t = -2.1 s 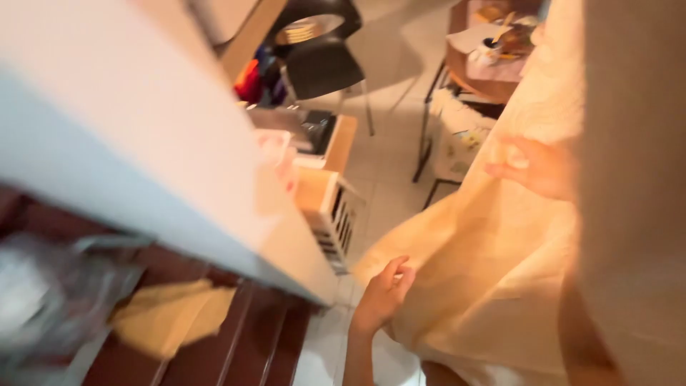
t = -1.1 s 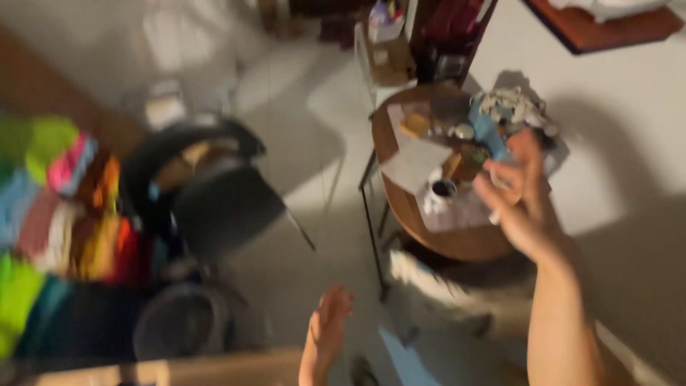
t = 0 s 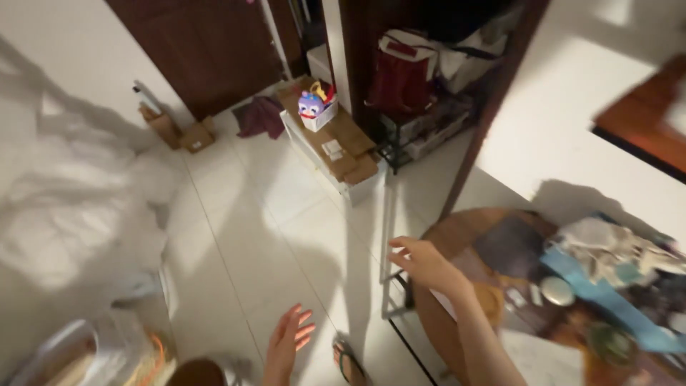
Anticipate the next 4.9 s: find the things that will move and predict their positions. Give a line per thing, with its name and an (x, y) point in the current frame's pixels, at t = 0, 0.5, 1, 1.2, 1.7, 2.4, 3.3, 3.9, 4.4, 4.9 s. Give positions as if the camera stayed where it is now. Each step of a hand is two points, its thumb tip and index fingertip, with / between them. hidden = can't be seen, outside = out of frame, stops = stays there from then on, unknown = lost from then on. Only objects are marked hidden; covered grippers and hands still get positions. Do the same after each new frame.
white plastic basket: (318, 116) (318, 116) (318, 116) (318, 116) (318, 116) (315, 120) (306, 116) (311, 155) (316, 206) (387, 227)
red and yellow brick Mario head: (319, 92) (319, 92) (319, 92) (319, 92) (319, 92) (326, 108) (319, 106) (322, 139) (336, 211) (422, 227)
purple brick head with blue bow: (311, 104) (311, 104) (311, 104) (311, 104) (311, 104) (314, 125) (300, 119) (298, 149) (302, 204) (372, 229)
left hand: (292, 315)/(299, 306) (263, 179)/(271, 185) (238, 155)/(248, 160) (235, 130)/(242, 136) (276, 100)/(280, 105) (309, 111)/(314, 114) (303, 101)/(312, 105) unknown
right hand: (391, 256)/(391, 243) (341, 160)/(348, 163) (290, 88)/(294, 91) (304, 93)/(307, 95) (325, 110)/(329, 116) (331, 127)/(334, 130) (318, 132)/(323, 131) (304, 153)/(312, 156) (308, 217)/(314, 220) (394, 255)/(400, 255)

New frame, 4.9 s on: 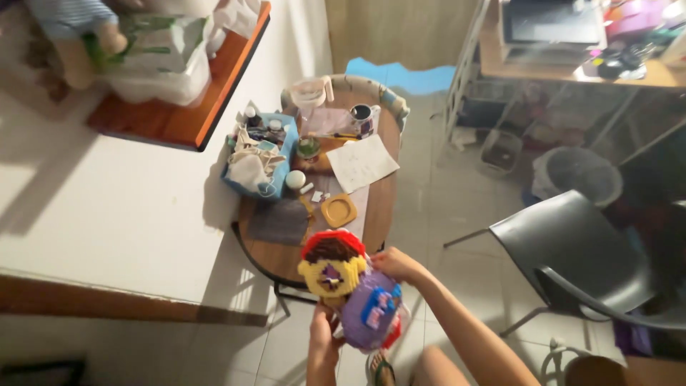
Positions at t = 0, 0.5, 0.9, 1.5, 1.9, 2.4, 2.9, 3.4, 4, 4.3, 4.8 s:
white plastic basket: (354, 302) (334, 256) (333, 236) (335, 226) (321, 219) stops
red and yellow brick Mario head: (332, 265) (302, 240) (303, 225) (301, 212) (301, 204) (294, 204) (271, 221) (255, 240) (258, 248) (261, 247) (264, 259)
purple brick head with blue bow: (371, 311) (350, 258) (351, 232) (350, 216) (350, 216) (350, 216) (350, 216) (345, 211) (341, 195) (340, 151) (322, 160)
red brick cap top: (393, 331) (371, 250) (370, 215) (366, 197) (352, 210) stops
left hand: (326, 308)/(328, 296) (318, 275)/(315, 267) (325, 251)/(319, 243) (321, 240)/(314, 234) (294, 226)/(275, 235) (296, 207)/(276, 206) (283, 258)/(283, 232) (213, 249)/(238, 223) (226, 253)/(244, 233) (229, 248)/(248, 228) (241, 256)/(259, 234)
right hand: (376, 268)/(369, 268) (339, 225)/(333, 228) (333, 204)/(328, 209) (341, 168)/(336, 171) (331, 163)/(326, 159) (293, 197)/(294, 183) (238, 253)/(233, 222) (339, 210)/(330, 169) (337, 184)/(329, 157) (333, 142)/(335, 116) (311, 151)/(323, 131)

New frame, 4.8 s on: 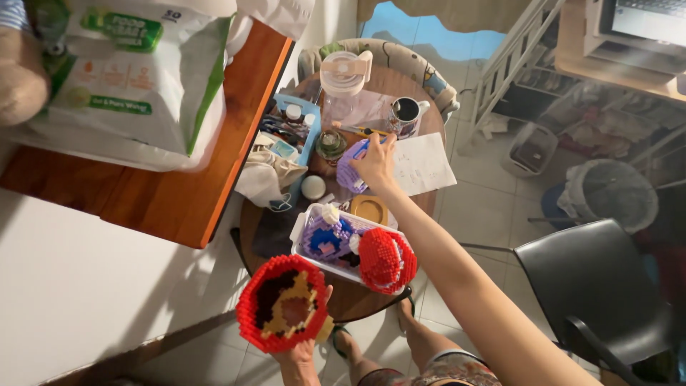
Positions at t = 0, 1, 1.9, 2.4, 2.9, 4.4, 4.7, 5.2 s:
red and yellow brick Mario head: (283, 305) (282, 297) (214, 358) (256, 310) (280, 298) (302, 292) (312, 284) (313, 294)
red brick cap top: (386, 259) (380, 259) (307, 297) (325, 296) (325, 296) hidden hidden hidden
red brick ring: (394, 270) (394, 270) (394, 270) (386, 267) (388, 254) (278, 331) (289, 317) (296, 313)
left hand: (258, 310)/(279, 278) (242, 311)/(269, 274) outside/(192, 335) (220, 326)/(244, 299) (251, 309)/(272, 283) (234, 318)/(269, 280) (247, 310)/(285, 276) (250, 309)/(290, 276)
right hand: (350, 162)/(370, 136) (397, 271)/(357, 251) (317, 316)/(320, 280) (384, 283)/(389, 280) (413, 252)/(413, 236) (315, 378)/(296, 353) (326, 360)/(315, 345) (335, 349)/(319, 322)

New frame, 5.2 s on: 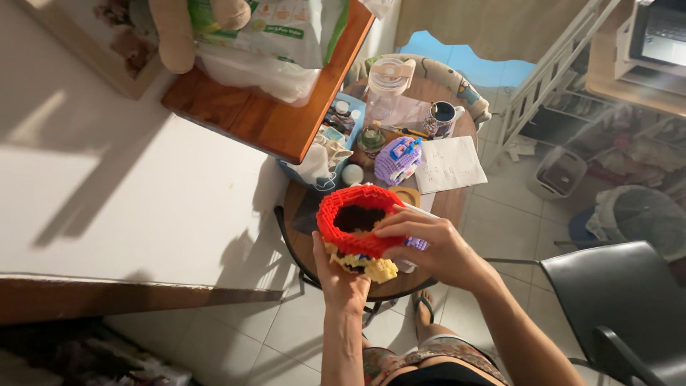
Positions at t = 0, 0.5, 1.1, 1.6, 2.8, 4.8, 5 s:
red and yellow brick Mario head: (359, 242) (362, 234) (356, 238) (363, 239) (361, 240) (382, 271) (373, 268)
red brick ring: (363, 220) (410, 174) (357, 224) (372, 227) (364, 230) (374, 267) (369, 264)
left hand: (312, 238)/(343, 221) (312, 248)/(339, 228) (305, 251)/(332, 229) (315, 254)/(338, 232) (331, 263)/(343, 234) unknown
right hand: (390, 257)/(379, 233) (457, 173)/(454, 165) (399, 254)/(401, 221) (395, 277)/(384, 245) (381, 270)/(376, 246) (416, 235)/(406, 211) (411, 227)/(401, 206)

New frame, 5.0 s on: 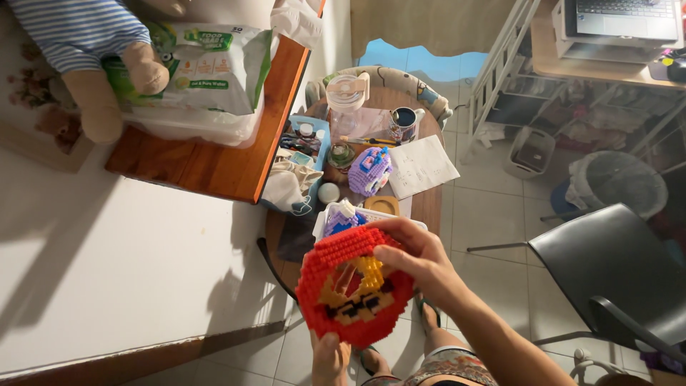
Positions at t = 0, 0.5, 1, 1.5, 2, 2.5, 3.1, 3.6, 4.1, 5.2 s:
red and yellow brick Mario head: (356, 292) (352, 279) (347, 281) (346, 280) (356, 283) (357, 285) (331, 260) (334, 256) (341, 256) (345, 263)
red brick ring: (357, 283) (353, 271) (361, 273) (366, 272) (374, 276) (375, 278) (331, 241) (334, 239) (338, 234) (342, 232)
left hand: (333, 334)/(325, 292) (331, 306)/(318, 271) (365, 312)/(307, 256) (377, 315)/(312, 252) (380, 313)/(320, 251) (380, 306)/(326, 253) (304, 277)/(299, 257) (310, 279)/(308, 258) (309, 279)/(330, 251) (302, 273)/(332, 251)
right hand: (380, 248)/(369, 227) (359, 226)/(351, 219) (358, 261)/(326, 237) (373, 275)/(328, 243) (373, 278)/(341, 262) (368, 291)/(332, 277) (335, 295)/(326, 249) (332, 285)/(320, 253) (353, 271)/(337, 245) (359, 273)/(350, 247)

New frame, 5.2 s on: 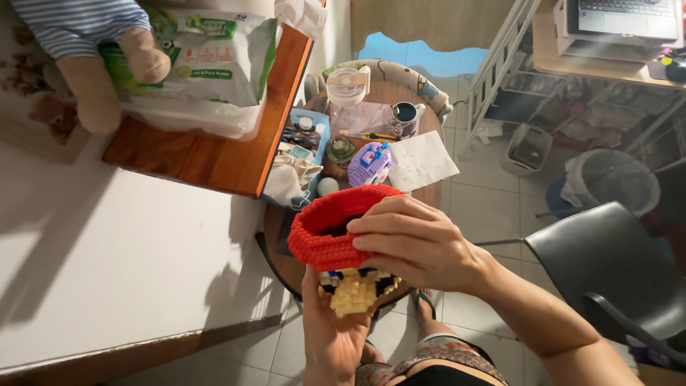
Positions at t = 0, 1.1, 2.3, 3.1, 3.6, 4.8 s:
red and yellow brick Mario head: (352, 257) (355, 252) (352, 262) (335, 267) (336, 278) (277, 296)
red brick ring: (348, 226) (353, 221) (354, 237) (339, 249) (340, 270) (278, 282)
left hand: (307, 267)/(336, 246) (311, 262)/(345, 238) (296, 272)/(341, 244) (317, 308)/(327, 256) (315, 322)/(324, 267) (242, 371)/(250, 281)
right hand: (367, 267)/(360, 241) (360, 266)/(353, 242) (381, 309)/(369, 251) (381, 317)/(366, 269) (387, 345)/(372, 292) (372, 227)/(365, 209)

